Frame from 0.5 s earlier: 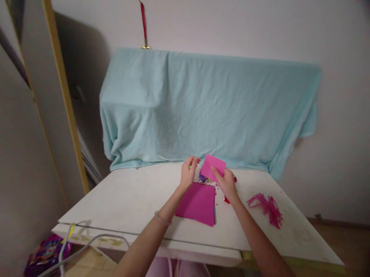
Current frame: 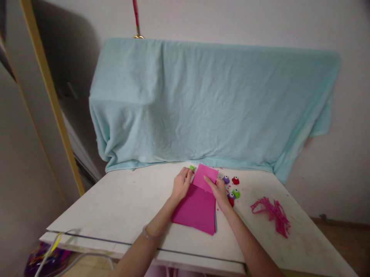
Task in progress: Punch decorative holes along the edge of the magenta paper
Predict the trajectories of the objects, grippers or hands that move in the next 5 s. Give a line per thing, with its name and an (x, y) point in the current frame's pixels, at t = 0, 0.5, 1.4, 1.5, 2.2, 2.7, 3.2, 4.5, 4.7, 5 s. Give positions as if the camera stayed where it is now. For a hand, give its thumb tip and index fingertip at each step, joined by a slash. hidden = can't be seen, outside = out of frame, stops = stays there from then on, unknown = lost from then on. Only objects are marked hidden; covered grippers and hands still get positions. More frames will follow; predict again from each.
left hand: (192, 171)/(196, 175) (193, 173)/(195, 180) (197, 179)/(197, 179) (197, 179)/(197, 179) (193, 177)/(197, 180) (193, 179)/(196, 182) (196, 179)/(197, 180) (186, 171)/(187, 171) (193, 173)/(193, 173) (196, 175)/(197, 176)
right hand: (207, 178)/(205, 175) (207, 179)/(205, 176) (208, 179)/(207, 178) (208, 179)/(208, 178) (208, 178)/(208, 181) stops

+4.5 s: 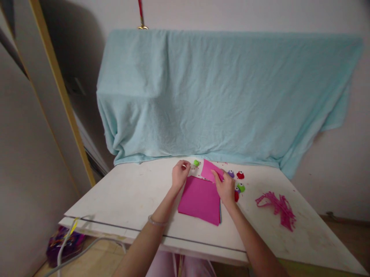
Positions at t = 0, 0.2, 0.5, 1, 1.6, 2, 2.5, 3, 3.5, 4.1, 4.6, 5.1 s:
small magenta paper square: (212, 172) (212, 171) (212, 170) (212, 171) (211, 172) (210, 174) (216, 169) (211, 171) (209, 172) (209, 174) (207, 171) (197, 163)
left hand: (190, 165)/(192, 165) (197, 167)/(198, 167) (200, 169)/(201, 169) (201, 170)/(202, 171) (199, 171)/(202, 172) (199, 172)/(201, 172) (186, 164)/(188, 163) (197, 167)/(198, 167) (198, 166)/(198, 169) (202, 169)/(202, 169) (204, 172)/(204, 170) (196, 165)/(196, 165)
right hand: (215, 172)/(214, 172) (214, 171)/(215, 175) (215, 171)/(215, 175) (214, 172)/(213, 173) (214, 172)/(214, 175) (212, 173)/(211, 175) (218, 171)/(218, 174) (214, 172)/(213, 175) (211, 173)/(208, 173) (211, 174)/(209, 175) (216, 171)/(214, 172) (232, 185)/(241, 190)

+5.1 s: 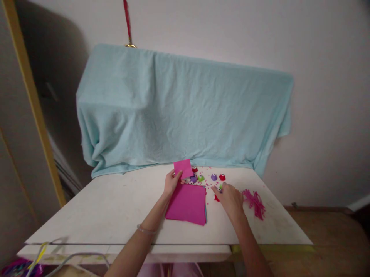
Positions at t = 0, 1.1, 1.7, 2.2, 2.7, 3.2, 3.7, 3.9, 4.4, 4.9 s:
small magenta paper square: (183, 169) (188, 175) (188, 175) (188, 175) (188, 175) (187, 177) stops
red craft hole punch: (217, 197) hidden (201, 172) (200, 172) (198, 172) (195, 175) stops

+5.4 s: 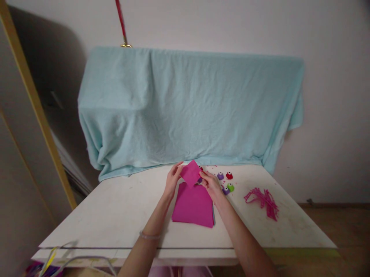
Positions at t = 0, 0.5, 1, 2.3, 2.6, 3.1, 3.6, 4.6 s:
left hand: (184, 169)/(186, 165) (199, 177)/(199, 176) (197, 175)/(199, 177) (189, 172)/(191, 180) (188, 171)/(191, 181) (191, 172)/(193, 179) (191, 173)/(194, 178) (190, 172)/(192, 174)

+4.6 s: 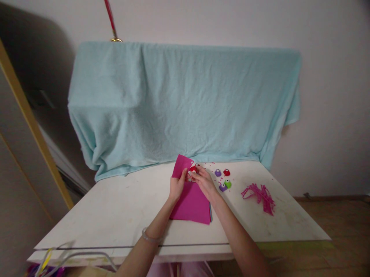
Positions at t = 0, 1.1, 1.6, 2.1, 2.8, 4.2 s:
small magenta paper square: (183, 167) (187, 167) (190, 167) stops
left hand: (186, 170)/(188, 172) (187, 171)/(190, 169) (187, 174)/(190, 169) (187, 177)/(191, 172) stops

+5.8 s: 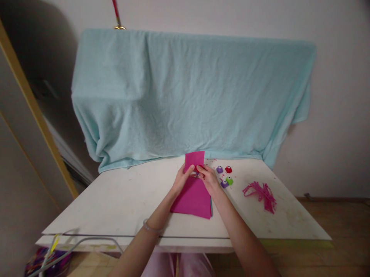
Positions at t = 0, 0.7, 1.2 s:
left hand: (194, 167)/(196, 164) (193, 168)/(198, 169) (190, 167)/(196, 174)

